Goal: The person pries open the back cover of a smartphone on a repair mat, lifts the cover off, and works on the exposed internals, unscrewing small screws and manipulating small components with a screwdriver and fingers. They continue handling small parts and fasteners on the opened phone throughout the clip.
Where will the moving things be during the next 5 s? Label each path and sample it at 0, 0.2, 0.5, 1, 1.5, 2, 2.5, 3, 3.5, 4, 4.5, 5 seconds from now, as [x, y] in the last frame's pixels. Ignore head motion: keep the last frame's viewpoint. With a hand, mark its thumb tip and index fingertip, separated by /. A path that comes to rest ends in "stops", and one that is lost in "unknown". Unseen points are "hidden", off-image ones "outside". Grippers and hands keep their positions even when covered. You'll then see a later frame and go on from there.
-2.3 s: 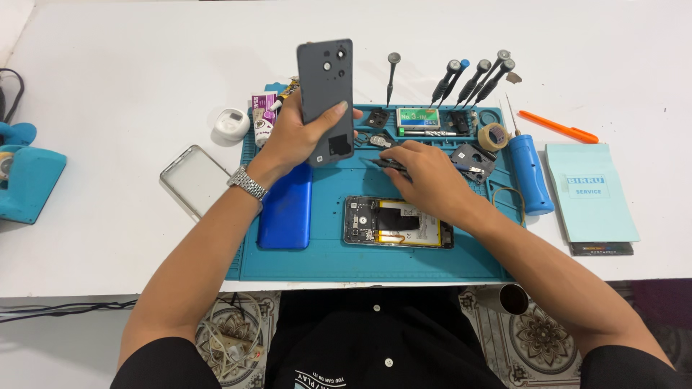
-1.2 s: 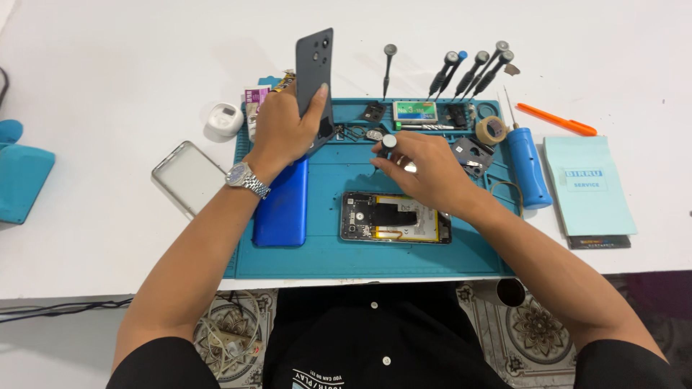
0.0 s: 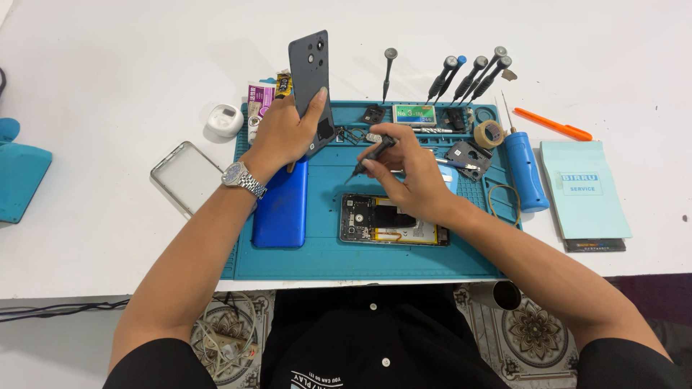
black precision screwdriver: [372, 157] [369, 164] [367, 166] [367, 166] [367, 168] [368, 169] [363, 183] [362, 183] [363, 184] [364, 182] [367, 181] [369, 173]
left hand: [326, 90]/[314, 123] [327, 90]/[316, 118] [326, 91]/[317, 121] [326, 92]/[316, 122] [326, 92]/[314, 125] [327, 94]/[315, 127] [327, 94]/[315, 127] [327, 93]/[315, 127] [327, 93]/[314, 128] [327, 93]/[319, 121] [329, 92]/[318, 122] [316, 92]/[295, 96]
right hand: [369, 166]/[373, 130] [368, 171]/[369, 127] [366, 175]/[363, 132] [366, 174]/[362, 131] [367, 176]/[362, 131] [366, 176]/[361, 132] [361, 198]/[361, 165] [362, 197]/[359, 164] [364, 197]/[360, 164] [364, 195]/[361, 163] [366, 193]/[364, 160] [368, 183]/[366, 149]

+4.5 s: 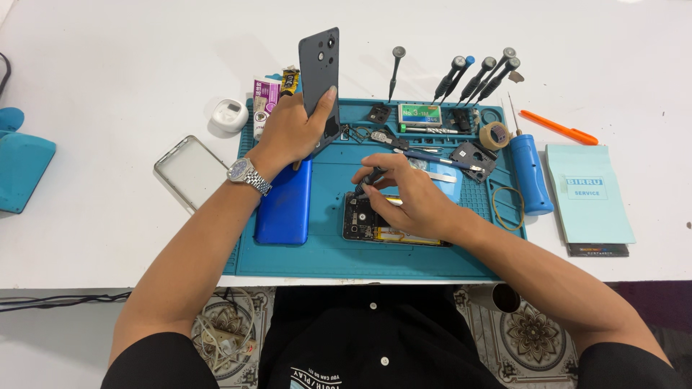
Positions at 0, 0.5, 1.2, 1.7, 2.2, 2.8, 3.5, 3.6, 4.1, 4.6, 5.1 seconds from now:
dark gray phone back cover: [320, 88] [311, 87] [324, 163] [325, 164] [300, 157] stops
black precision screwdriver: [370, 180] [371, 172] [378, 165] [398, 138] [391, 143] [389, 146] [389, 143] [387, 145] [386, 146] [385, 147] [390, 142]
small wooden brush: [298, 164] [284, 155] [302, 146] [328, 145] [310, 125] hidden hidden hidden hidden hidden hidden
left hand: [334, 90]/[322, 120] [320, 90]/[299, 93] [326, 138]/[299, 139] [344, 176]/[344, 122] [327, 165]/[311, 111] [358, 175]/[348, 166] [356, 174]/[350, 164] [356, 174]/[350, 163] [354, 173]/[352, 166] [354, 172]/[354, 167] [347, 119]/[347, 143]
right hand: [368, 192]/[367, 159] [370, 182]/[369, 147] [373, 176]/[375, 137] [393, 144]/[407, 111] [386, 150]/[400, 115] [384, 153]/[393, 120] [387, 151]/[395, 117] [384, 153]/[391, 121] [380, 154]/[386, 124] [380, 155]/[382, 125] [384, 152]/[405, 117]

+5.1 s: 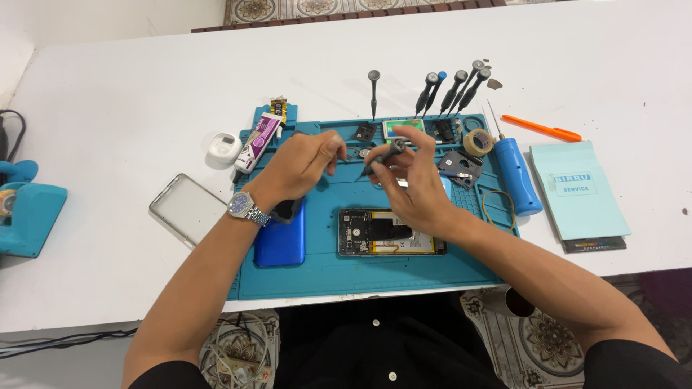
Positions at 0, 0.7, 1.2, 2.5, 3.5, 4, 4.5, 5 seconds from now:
black precision screwdriver: [382, 158] [356, 194] [356, 200] [357, 203] [357, 203] [356, 204] [350, 202] [349, 197]
left hand: [339, 140]/[341, 162] [353, 181]/[341, 178] [355, 182]/[341, 178] [356, 183]/[341, 178] [354, 183]/[340, 177] [351, 183]/[342, 177] [351, 157]/[341, 156] [336, 140]/[327, 144]
right hand: [377, 167]/[393, 133] [354, 210]/[356, 181] [352, 214]/[346, 190] [353, 217]/[345, 192] [350, 227]/[337, 191] [351, 228]/[340, 192] [352, 224]/[342, 186] [350, 220]/[342, 176]

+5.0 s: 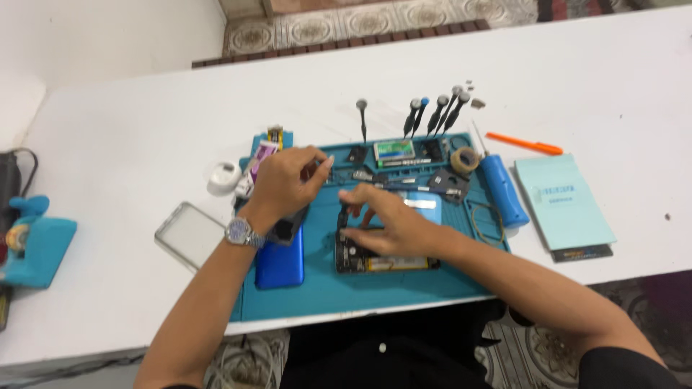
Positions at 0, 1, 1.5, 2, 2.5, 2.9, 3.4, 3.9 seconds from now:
black precision screwdriver: [346, 216] [346, 217] [350, 223] [351, 216] [352, 216] [352, 236] [364, 254] [361, 250]
left hand: [331, 162]/[323, 166] [333, 167]/[325, 169] [338, 168]/[330, 173] [351, 179]/[343, 179] [350, 182]/[340, 183] [349, 182]/[345, 182] stops
right hand: [348, 239]/[338, 197] [346, 236]/[338, 203] [352, 238]/[341, 208] [356, 231]/[344, 202] [354, 232]/[350, 198] [355, 255]/[342, 220] [353, 268]/[339, 245] [361, 258]/[348, 243]

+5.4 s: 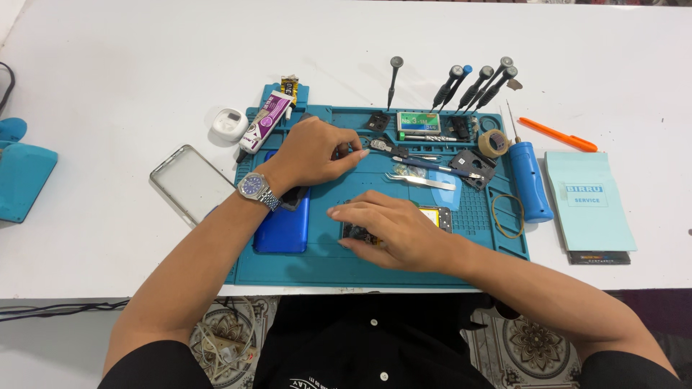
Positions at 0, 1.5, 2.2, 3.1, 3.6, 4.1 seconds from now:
right hand: [345, 245]/[337, 215] [346, 248]/[337, 209] [343, 243]/[336, 216] [341, 244]/[334, 208] [346, 237]/[341, 197] [349, 235]/[344, 196]

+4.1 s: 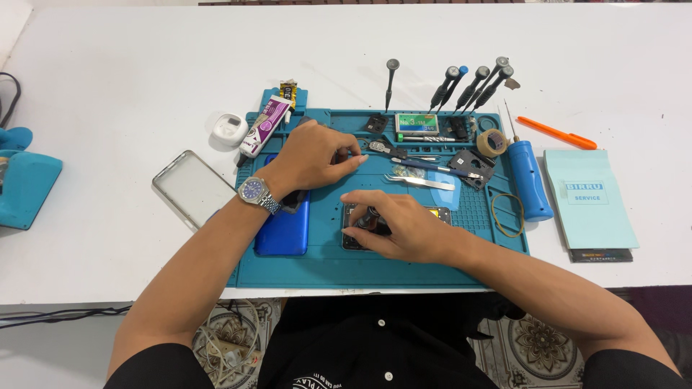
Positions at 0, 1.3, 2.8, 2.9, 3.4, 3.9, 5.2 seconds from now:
right hand: [349, 237]/[344, 198] [349, 253]/[335, 211] [348, 246]/[344, 214] [351, 251]/[342, 222] [344, 249]/[346, 220] [356, 249]/[351, 226] [355, 247]/[352, 224]

